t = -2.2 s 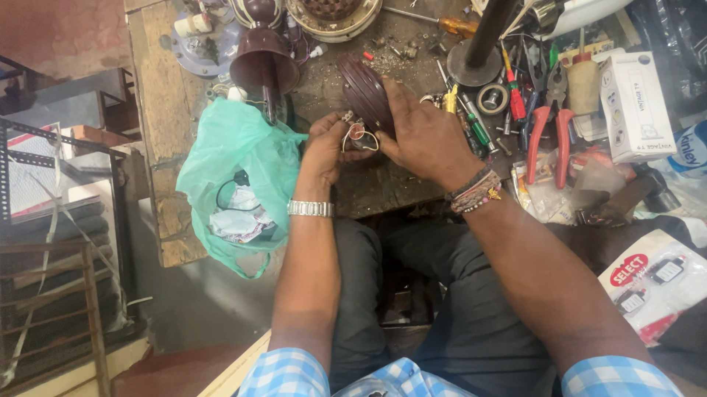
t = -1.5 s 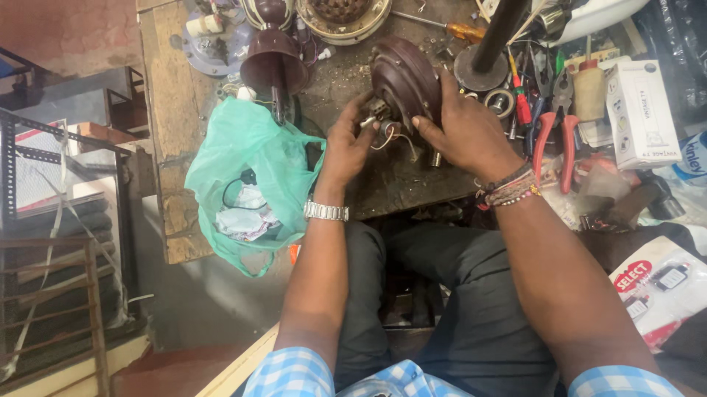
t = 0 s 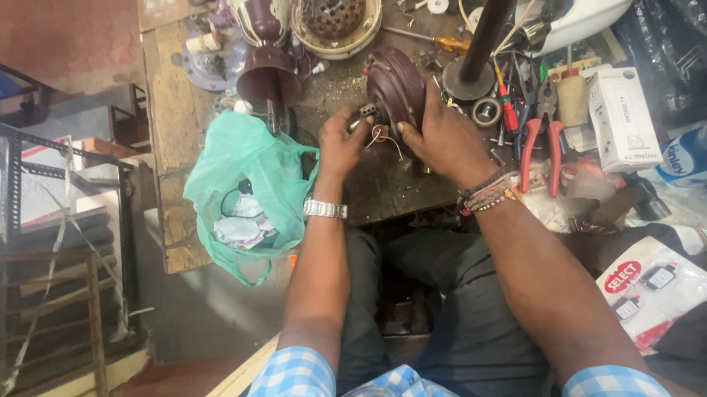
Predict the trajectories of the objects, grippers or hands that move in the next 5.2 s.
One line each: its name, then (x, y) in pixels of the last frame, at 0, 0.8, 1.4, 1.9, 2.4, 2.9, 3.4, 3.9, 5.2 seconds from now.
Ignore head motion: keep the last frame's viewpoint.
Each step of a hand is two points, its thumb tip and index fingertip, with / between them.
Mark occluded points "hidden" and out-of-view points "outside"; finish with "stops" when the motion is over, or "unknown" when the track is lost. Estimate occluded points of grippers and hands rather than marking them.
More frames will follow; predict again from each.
left hand: (368, 120)/(365, 107) (365, 118)/(362, 99) (365, 122)/(361, 98) (363, 116)/(360, 97) (358, 116)/(361, 98) (364, 118)/(362, 99) (364, 121)/(360, 96) (362, 118)/(358, 98) (350, 112)/(353, 110)
right hand: (401, 125)/(438, 73) (396, 128)/(431, 73) (397, 126)/(429, 74) (397, 127)/(430, 73) (392, 126)/(424, 73) (393, 124)/(427, 71) (391, 126)/(423, 71) (390, 126)/(422, 73) (391, 124)/(428, 69)

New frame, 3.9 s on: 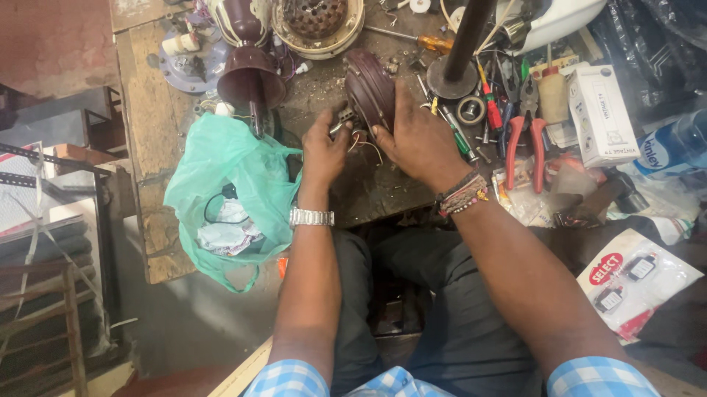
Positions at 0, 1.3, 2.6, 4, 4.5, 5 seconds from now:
maroon ceiling fan motor: (370, 92) (372, 92) (374, 118) stops
red and yellow screwdriver: (484, 83) (484, 83) (483, 75) (504, 93) (413, 177) (412, 178)
small silver capacitor with wires: (338, 128) hidden (350, 106) (357, 116) (350, 110) (348, 113)
left hand: (348, 123)/(343, 103) (336, 117)/(339, 115) (362, 106)/(362, 83) (372, 120)/(361, 93) (371, 111)/(354, 82) (368, 113)/(353, 87)
right hand: (376, 130)/(405, 77) (377, 128)/(411, 73) (475, 102)/(484, 86) (513, 111)/(531, 92) (431, 210)/(433, 190) (431, 211)/(434, 185)

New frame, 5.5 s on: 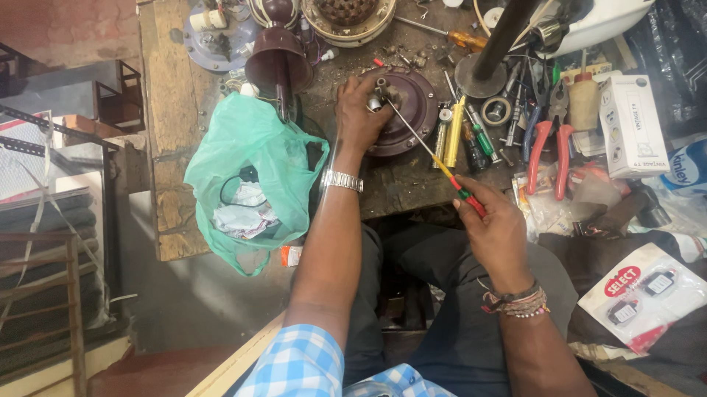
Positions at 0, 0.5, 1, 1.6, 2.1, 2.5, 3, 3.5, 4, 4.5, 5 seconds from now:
red and yellow screwdriver: (442, 168) (438, 167) (438, 168) (435, 171) (432, 170) (425, 172) (427, 176) (420, 177) stops
right hand: (457, 203)/(460, 178) (450, 203)/(456, 179) (450, 204)/(456, 180) (447, 202)/(453, 185) (443, 202)/(450, 186) (435, 200)/(435, 185) (442, 204)/(436, 192) (431, 205)/(428, 192) (428, 204)/(424, 192) (429, 197)/(425, 186) (434, 201)/(429, 190)

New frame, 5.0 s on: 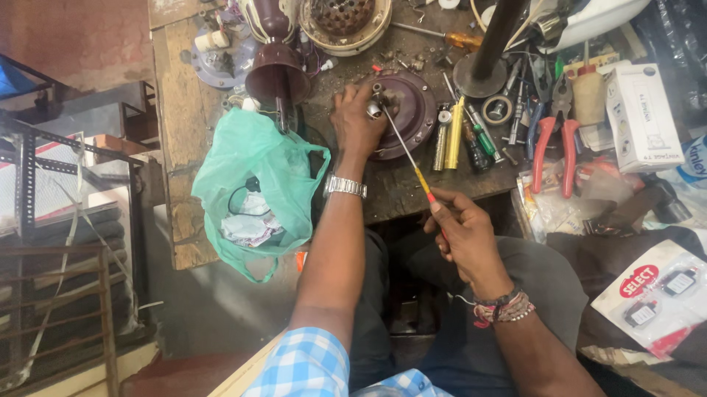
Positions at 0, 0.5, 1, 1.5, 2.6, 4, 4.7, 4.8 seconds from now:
red and yellow screwdriver: (421, 179) (415, 176) (414, 175) (415, 176) (418, 179) (468, 159) (532, 87) (516, 78)
small silver capacitor with wires: (373, 109) (374, 108) (377, 110) (372, 108) (373, 106) (381, 95) stops
left hand: (395, 112)/(377, 81) (394, 111)/(377, 86) (396, 112)/(377, 91) (393, 112)/(376, 87) (393, 111)/(375, 87) (404, 112)/(361, 65) (349, 111)/(341, 98) (342, 111)/(336, 100)
right hand: (435, 204)/(430, 193) (427, 204)/(423, 192) (427, 201)/(422, 189) (429, 204)/(423, 192) (428, 204)/(426, 191) (467, 194)/(470, 173) (537, 100)/(535, 82) (525, 108)/(521, 88)

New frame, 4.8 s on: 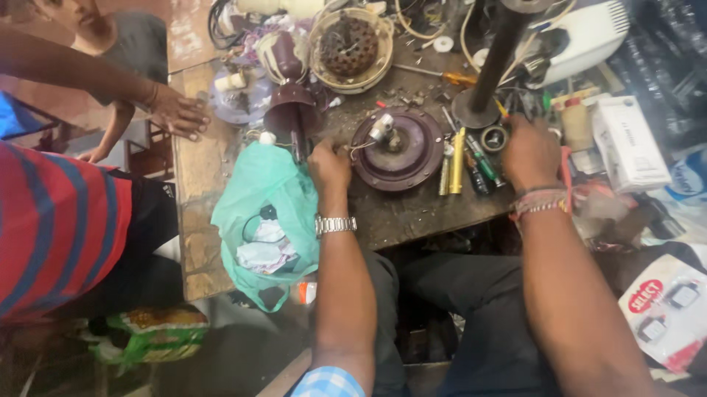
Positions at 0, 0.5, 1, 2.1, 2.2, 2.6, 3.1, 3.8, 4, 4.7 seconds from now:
red and yellow screwdriver: (503, 110) (490, 124) stops
red-handled pliers: (563, 160) (563, 160) (563, 160) (541, 128) (539, 131) (503, 131) (389, 126) (399, 116) (395, 124) (423, 128)
left hand: (346, 143)/(339, 134) (396, 151)/(367, 108) (381, 157)/(383, 113) (396, 153)/(364, 107) (394, 153)/(363, 104) (398, 147)/(355, 102) (399, 140)/(364, 111) (396, 136)/(363, 98) (396, 132)/(342, 96) (389, 142)/(352, 100)
right hand: (514, 136)/(509, 118) (428, 159)/(430, 145) (430, 154)/(430, 142) (533, 161)/(566, 137) (526, 162)/(561, 135) (511, 150)/(536, 131) (405, 167)/(400, 130) (418, 132)/(426, 95) (423, 156)/(416, 108) (441, 152)/(449, 111)

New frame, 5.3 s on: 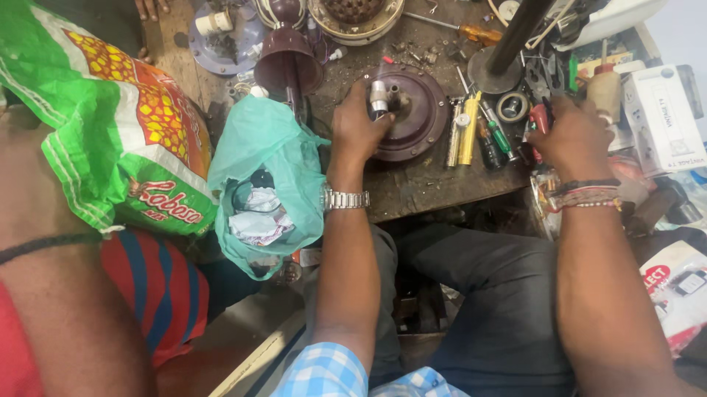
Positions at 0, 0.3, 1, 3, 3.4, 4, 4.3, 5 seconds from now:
red-handled pliers: (542, 110) (558, 114) stops
left hand: (391, 116)/(365, 77) (385, 116)/(369, 74) (391, 88)/(376, 89) (371, 87)/(353, 76) (368, 89)/(349, 77) (368, 99)/(348, 80) (374, 91)/(357, 78) (408, 88)/(381, 94)
right hand: (532, 139)/(556, 101) (485, 120)/(493, 99) (403, 111)/(410, 95) unknown

